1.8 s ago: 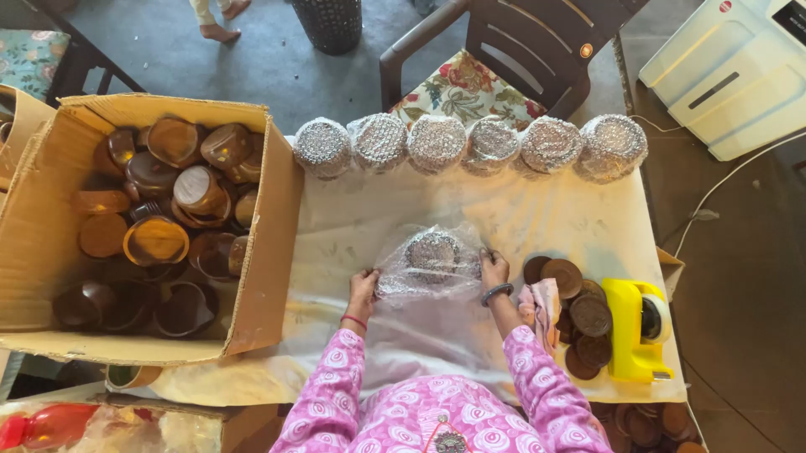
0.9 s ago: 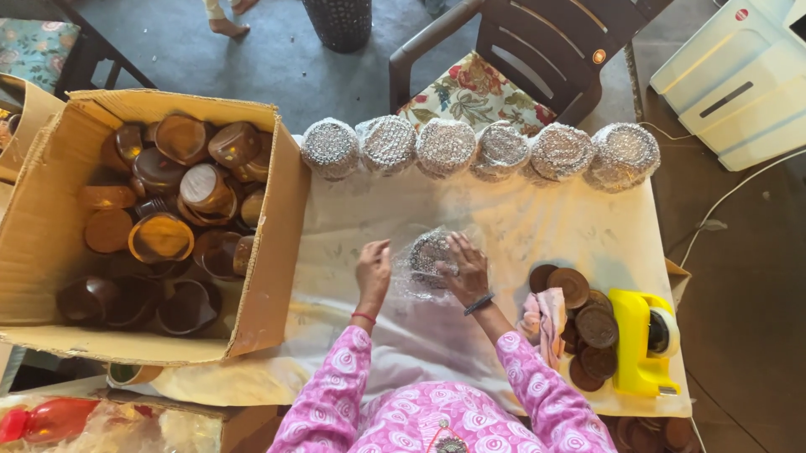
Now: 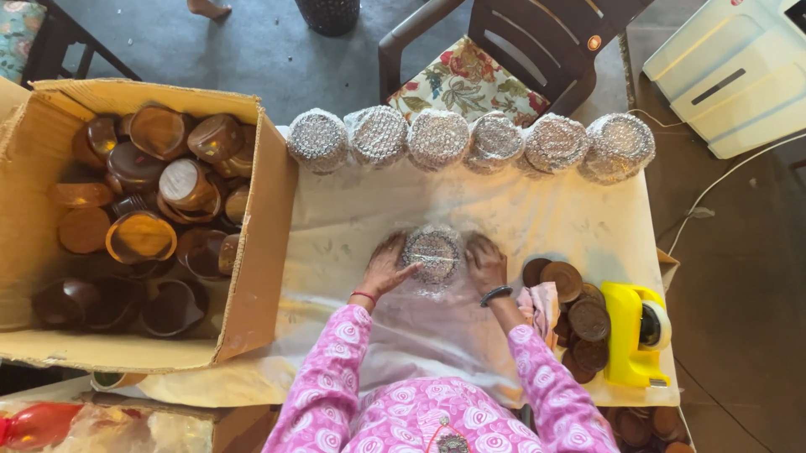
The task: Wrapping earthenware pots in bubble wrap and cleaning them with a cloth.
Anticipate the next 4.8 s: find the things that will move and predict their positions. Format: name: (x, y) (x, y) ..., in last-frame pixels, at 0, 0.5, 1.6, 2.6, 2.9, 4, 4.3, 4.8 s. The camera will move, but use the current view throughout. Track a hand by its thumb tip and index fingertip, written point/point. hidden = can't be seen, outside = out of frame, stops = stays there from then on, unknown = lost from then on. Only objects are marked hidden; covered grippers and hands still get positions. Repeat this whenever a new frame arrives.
left hand: (420, 266)/(403, 231) (417, 241)/(413, 225) (437, 243)/(443, 222) (416, 234)/(416, 227) (419, 228)/(410, 223) (392, 270)/(435, 225) (384, 258)/(399, 217) (409, 292)/(403, 253)
right hand: (467, 251)/(467, 241) (438, 308)/(435, 300) (421, 285)/(464, 249) (440, 298)/(463, 262) (422, 281)/(460, 250) (419, 293)/(464, 249) (430, 288)/(463, 250) (445, 268)/(461, 245)

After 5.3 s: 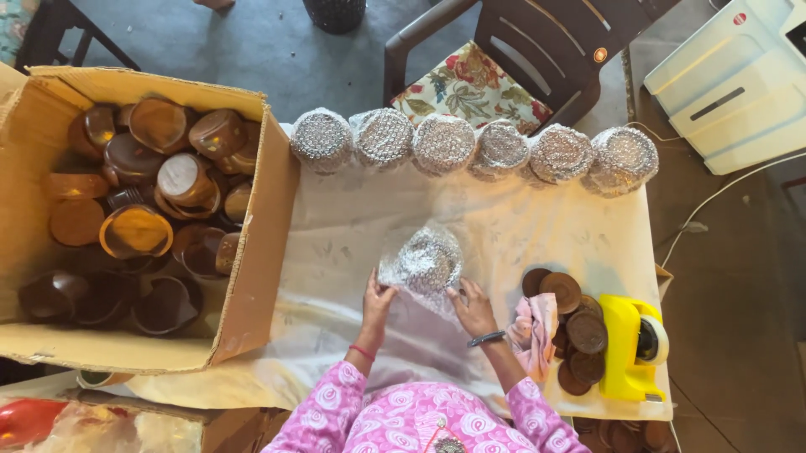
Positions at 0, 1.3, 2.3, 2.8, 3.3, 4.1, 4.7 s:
bubble wrap sheet: (424, 267) (424, 272) (421, 267) (425, 266) (425, 266) (440, 262) (429, 262)
left hand: (397, 290)/(377, 268) (384, 236)/(375, 215) (423, 299)/(413, 238) (416, 299)/(401, 236) (414, 298)/(405, 241) (416, 256)/(409, 268) (397, 288)/(402, 293)
right hand: (448, 290)/(461, 274) (455, 301)/(466, 283) (417, 264)/(434, 232) (436, 297)/(445, 234) (437, 296)/(441, 238) (462, 268)/(457, 290) (464, 313)/(462, 313)

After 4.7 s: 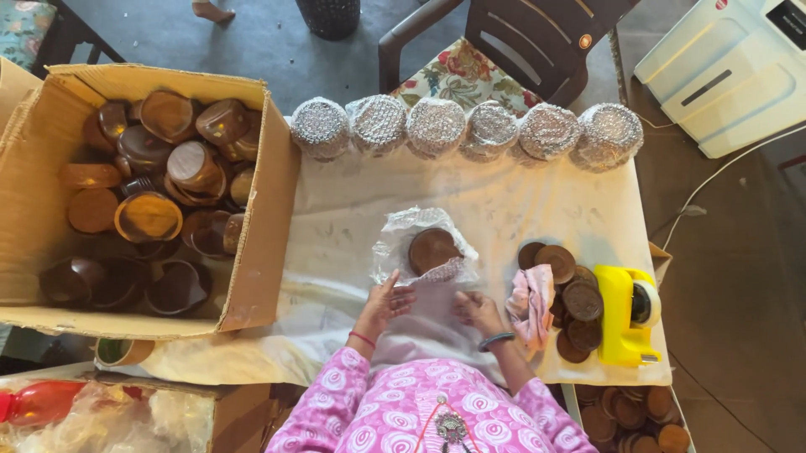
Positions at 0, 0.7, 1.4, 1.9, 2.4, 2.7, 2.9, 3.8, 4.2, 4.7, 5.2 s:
bubble wrap sheet: (426, 248) (437, 245) (435, 238) (432, 237) (433, 237) (434, 235) (438, 235) (440, 236) (433, 238) (429, 238) (426, 237)
left hand: (396, 272)/(401, 279) (434, 277)/(435, 259) (434, 286)/(438, 267) (432, 280)/(437, 263) (394, 253)/(377, 237) (411, 254)/(406, 248) (427, 261)/(425, 246) (439, 277)/(435, 253) (439, 278)/(436, 253) (439, 274)/(437, 246) (436, 274)/(438, 259)
right hand: (461, 295)/(460, 296) (460, 268)/(465, 264) (454, 266)/(459, 261) (443, 262)/(442, 252) (430, 266)/(436, 255) (429, 265)/(434, 255) (430, 265)/(434, 255) (453, 250)/(460, 241) (460, 245)/(463, 239) (446, 272)/(441, 258) (412, 241)/(438, 202)

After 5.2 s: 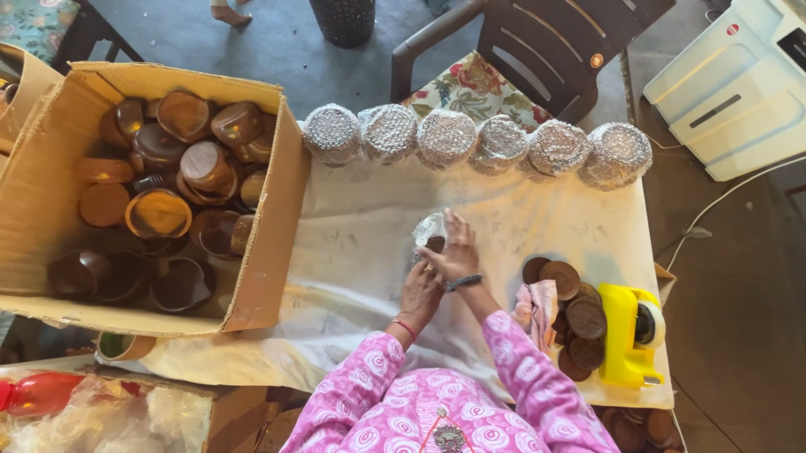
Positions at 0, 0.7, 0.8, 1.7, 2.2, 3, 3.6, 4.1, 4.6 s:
bubble wrap sheet: (433, 244) (436, 257) (436, 258) (445, 260) stops
left hand: (442, 282)/(444, 266) (441, 282)/(442, 267) (443, 286)/(441, 267) (448, 287)/(445, 259) (448, 290)/(435, 244) (447, 288)/(436, 251) (445, 283)/(446, 259) stops
right hand: (420, 248)/(448, 209) (449, 268)/(446, 261) (448, 270)/(443, 262) (474, 271)/(475, 256) (477, 240)/(477, 238) (459, 266)/(458, 258) (449, 282)/(447, 266) (459, 264)/(459, 249) (464, 287)/(459, 273)

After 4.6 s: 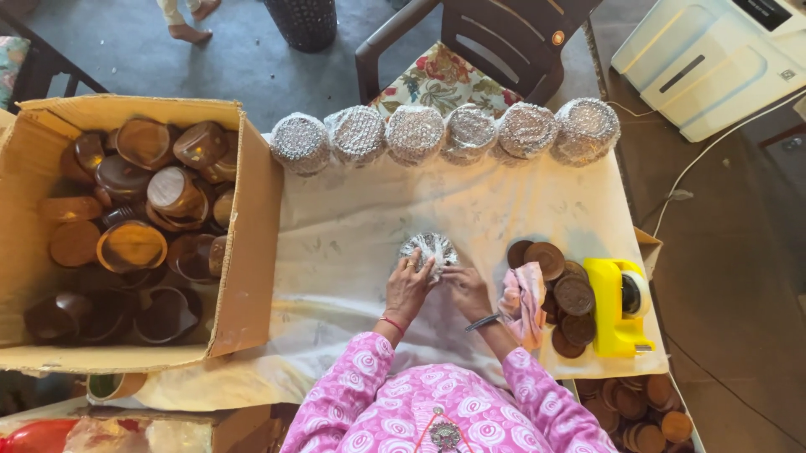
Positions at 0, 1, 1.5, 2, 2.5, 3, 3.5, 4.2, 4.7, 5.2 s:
left hand: (437, 283)/(433, 257) (435, 281)/(436, 258) (410, 248)/(400, 228) (418, 277)/(413, 261) (427, 262)/(424, 231) (428, 260)/(439, 247) (426, 263)/(442, 248) (428, 260)/(440, 240) (425, 258)/(427, 237) (434, 267)/(428, 235)
right hand: (451, 282)/(444, 269) (444, 260)/(451, 256) (445, 259)/(468, 253) (444, 236)/(454, 227) (441, 239)/(448, 227) (445, 261)/(453, 246) (443, 265)/(443, 256) (447, 247)/(444, 239) (441, 248)/(445, 237) (441, 253)/(444, 240)

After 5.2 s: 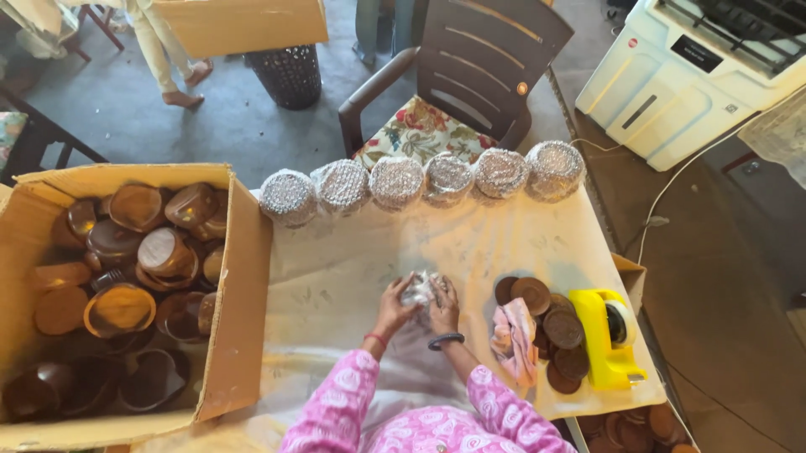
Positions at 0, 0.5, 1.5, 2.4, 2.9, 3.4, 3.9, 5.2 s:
brown earthenware pot: (422, 294) (418, 299) (416, 296) (415, 295) (415, 297) (416, 302) (417, 302) (406, 302)
bubble wrap sheet: (422, 292) (418, 298) (416, 294) (415, 293) (415, 295) (416, 301) (417, 301) (407, 300)
left hand: (422, 305)/(414, 273) (416, 299)/(405, 276) (414, 309)/(413, 288) (415, 314)/(416, 291) (414, 314)/(417, 291) (415, 316)/(419, 293) (417, 316)/(417, 289) (404, 314)/(407, 291)
right hand: (428, 291)/(430, 277) (418, 290)/(411, 279) (425, 296)/(426, 279) (421, 311)/(421, 291) (428, 304)/(428, 288) (422, 294)/(416, 280) (422, 289)/(422, 284) (548, 364)/(549, 364)

